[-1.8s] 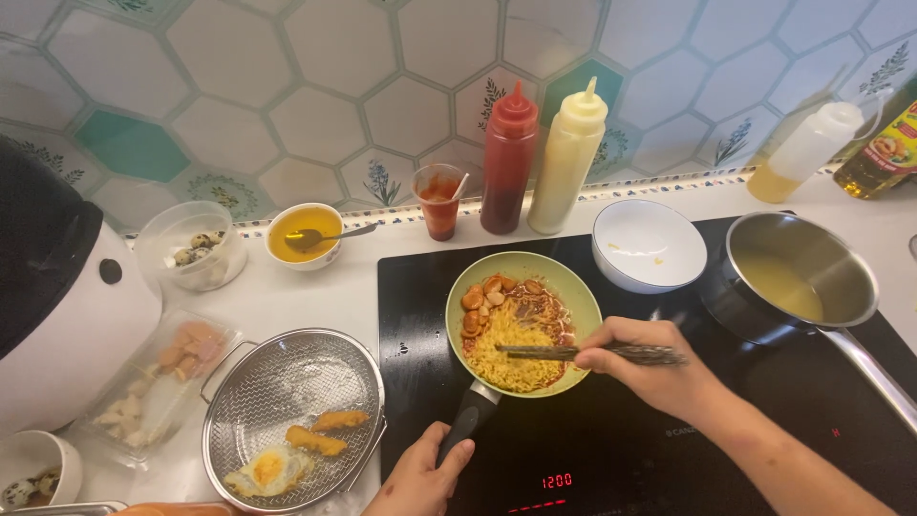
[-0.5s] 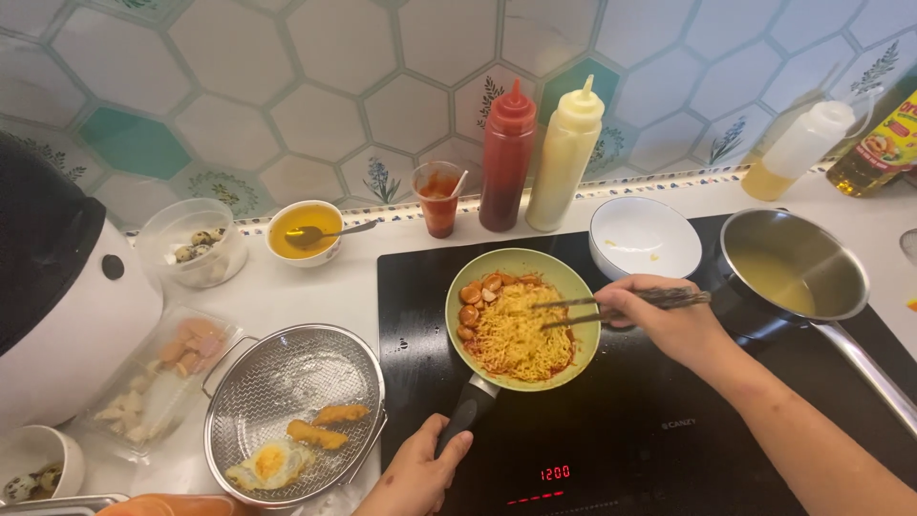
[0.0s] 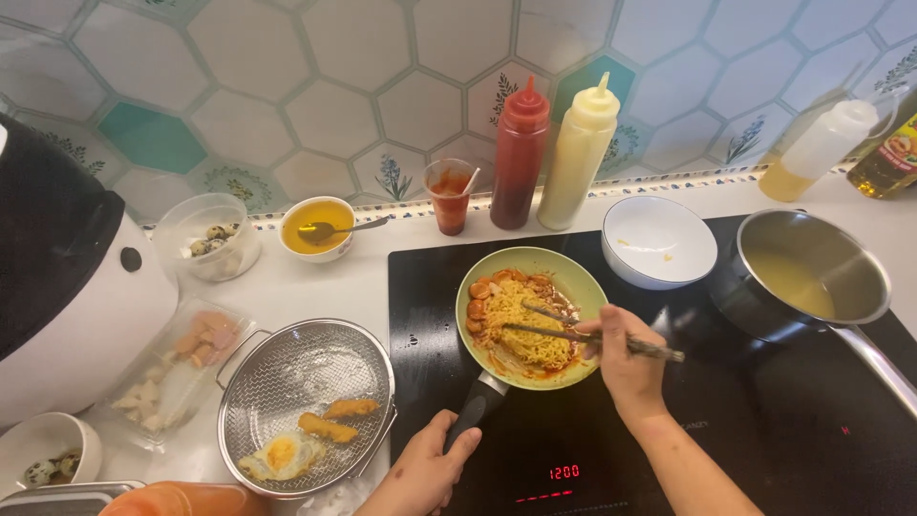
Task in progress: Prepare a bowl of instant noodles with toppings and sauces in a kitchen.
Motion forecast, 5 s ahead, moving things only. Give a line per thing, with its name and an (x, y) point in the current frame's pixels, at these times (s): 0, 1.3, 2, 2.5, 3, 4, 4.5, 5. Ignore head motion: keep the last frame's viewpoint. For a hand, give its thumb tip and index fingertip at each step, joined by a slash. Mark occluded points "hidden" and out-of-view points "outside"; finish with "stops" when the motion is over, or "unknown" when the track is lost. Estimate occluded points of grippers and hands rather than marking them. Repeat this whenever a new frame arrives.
pair of dark chopsticks: (595, 337) (618, 317) (593, 330) (647, 309) (629, 312) (612, 316) (611, 332) (648, 283)
right hand: (609, 307)/(586, 328) (664, 285)/(624, 309) (584, 328)/(580, 317) (636, 303)/(620, 304) (682, 287)/(639, 303) (605, 308)/(593, 306) (603, 322)/(586, 324) (722, 257)/(670, 276)

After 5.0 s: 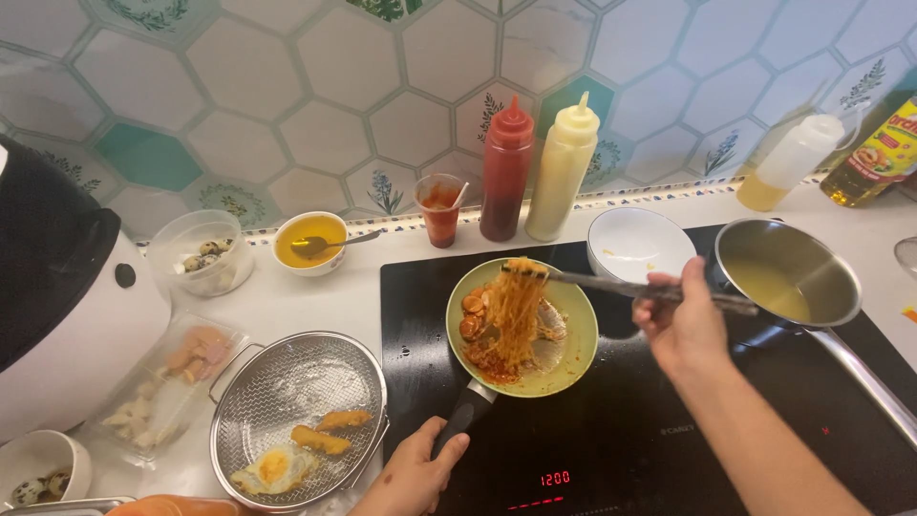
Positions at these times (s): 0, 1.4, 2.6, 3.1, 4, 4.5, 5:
pair of dark chopsticks: (633, 290) (605, 333) (610, 316) (615, 325) (609, 338) (659, 313) (616, 334)
instant noodles with sausage slices: (509, 322) (516, 331) (518, 347) (517, 337) (521, 350) (521, 338) (509, 331)
right hand: (702, 263)/(654, 283) (617, 306)/(591, 321) (607, 312)/(596, 307) (624, 299)/(596, 316) (604, 322)/(595, 323) (655, 310)/(643, 310) (656, 303)/(611, 325)

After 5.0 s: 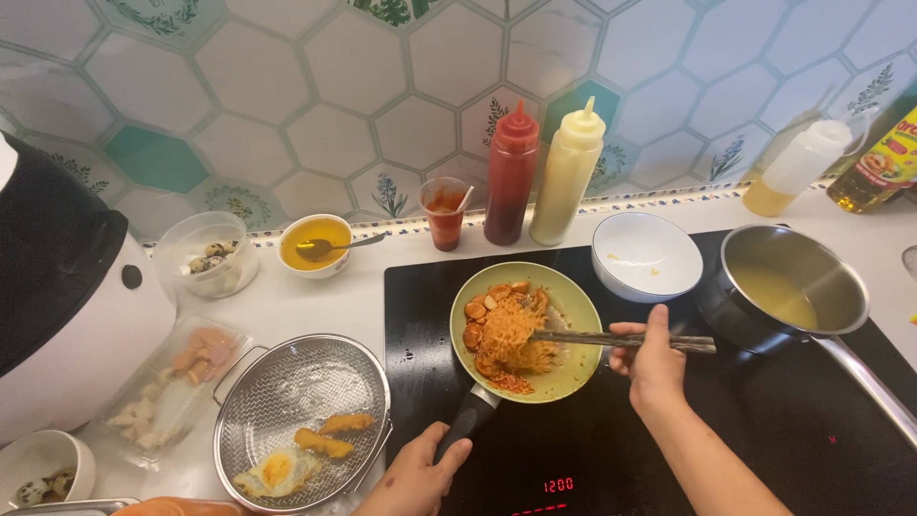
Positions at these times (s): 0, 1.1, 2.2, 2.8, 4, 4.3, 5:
pair of dark chopsticks: (620, 340) (596, 315) (640, 335) (614, 297) (550, 323) (615, 305) (558, 322)
instant noodles with sausage slices: (513, 335) (522, 344) (525, 347) stops
left hand: (468, 445)/(461, 444) (469, 445)/(462, 447) (457, 436)/(447, 434) stops
right hand: (661, 309)/(616, 331) (593, 308)/(586, 311) (623, 319)/(616, 320) (602, 292)/(596, 288) (544, 326)/(541, 319) (602, 301)/(595, 297) (551, 322)/(545, 315)

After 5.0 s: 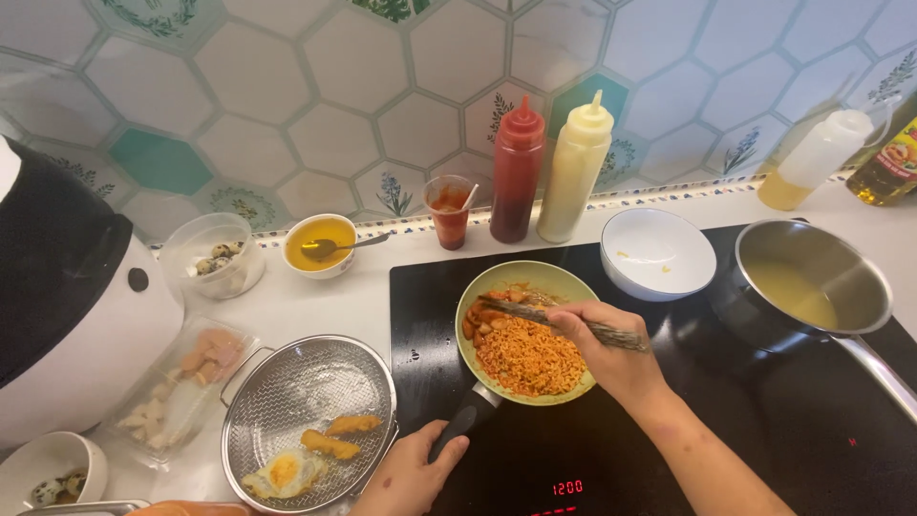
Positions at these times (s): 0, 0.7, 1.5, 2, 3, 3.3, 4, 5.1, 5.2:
pair of dark chopsticks: (563, 322) (641, 321) (606, 361) (628, 310) (618, 344) (699, 279) (594, 377) (677, 237) (724, 230)
instant noodles with sausage slices: (527, 354) (529, 352) (521, 355) (520, 338) (505, 343) (509, 322) (523, 343) (535, 306) (542, 312)
right hand: (556, 323)/(550, 316) (631, 311)/(623, 310) (590, 357)/(579, 349) (700, 291)/(655, 308) (661, 314)/(619, 335) (750, 235)/(698, 274) (591, 366)/(580, 356) (782, 214)/(725, 240) (824, 180)/(753, 219)

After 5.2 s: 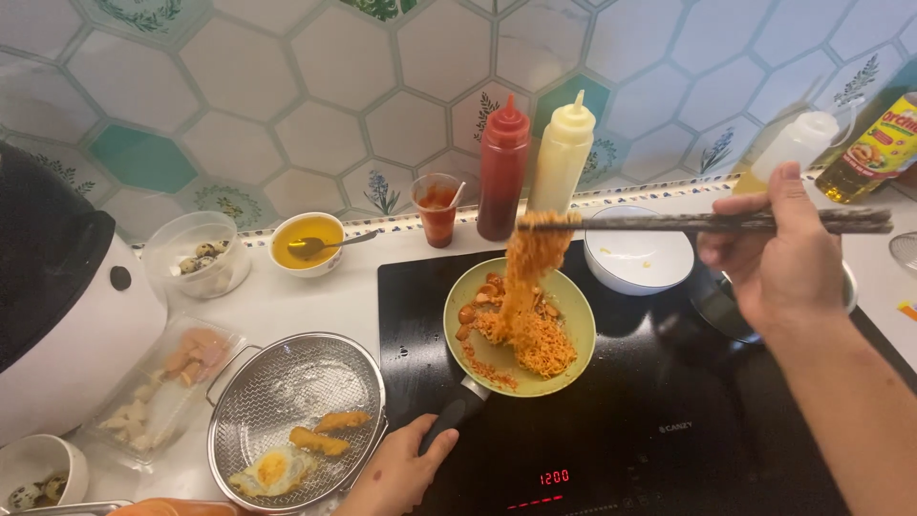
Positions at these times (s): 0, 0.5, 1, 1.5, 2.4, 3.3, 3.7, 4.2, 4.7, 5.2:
pair of dark chopsticks: (702, 222) (581, 357) (591, 337) (605, 303) (586, 340) (624, 329) (613, 348) (598, 348) (686, 306) (657, 283)
instant noodles with sausage slices: (530, 304) (511, 345) (511, 332) (512, 340) (507, 330) (511, 349) (509, 344) (517, 336) stops
left hand: (453, 432)/(443, 432) (451, 434)/(445, 431) (452, 433)/(445, 431) (451, 433)/(443, 431) (452, 435)/(445, 435) (454, 436)/(444, 439) (453, 436)/(443, 436) (458, 436)/(436, 415) outside/(663, 470) (541, 455)/(536, 413)
right hand: (793, 174)/(729, 212) (573, 341)/(560, 340) (586, 327)/(583, 324) (598, 294)/(589, 300) (578, 329)/(562, 329) (627, 315)/(614, 320) (604, 338)/(594, 333) (594, 336)/(586, 333) (687, 281)/(669, 293) (652, 248)/(634, 270)

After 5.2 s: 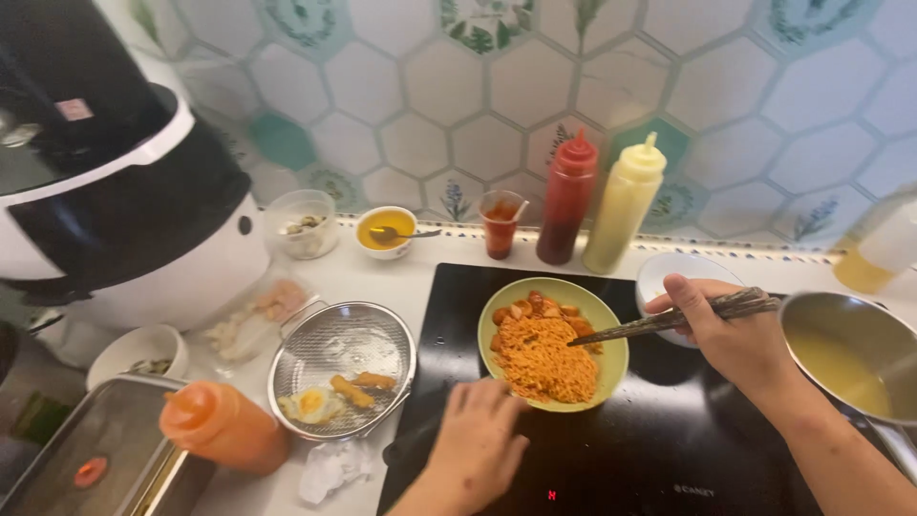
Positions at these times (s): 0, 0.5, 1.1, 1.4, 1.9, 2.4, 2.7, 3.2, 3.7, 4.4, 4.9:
green frying pan with black handle: (553, 344) (553, 344) (553, 344) (553, 344) (553, 344) (553, 344) (553, 344) (554, 347) (513, 325) outside outside
pair of dark chopsticks: (673, 318) (480, 268) outside outside outside outside outside (600, 303) (570, 342) outside outside
instant noodles with sausage slices: (545, 357) (545, 357) (545, 357) (545, 357) (545, 357) (545, 357) (545, 357) (541, 359) (501, 347) outside outside
left hand: (525, 454)/(528, 413) (382, 350)/(364, 325) outside outside outside outside outside (457, 434)/(434, 410) (418, 453)/(391, 464) outside outside
right hand: (672, 282)/(655, 302) (402, 287)/(405, 270) outside outside outside outside outside (589, 278)/(587, 295) (570, 343)/(555, 333) outside outside

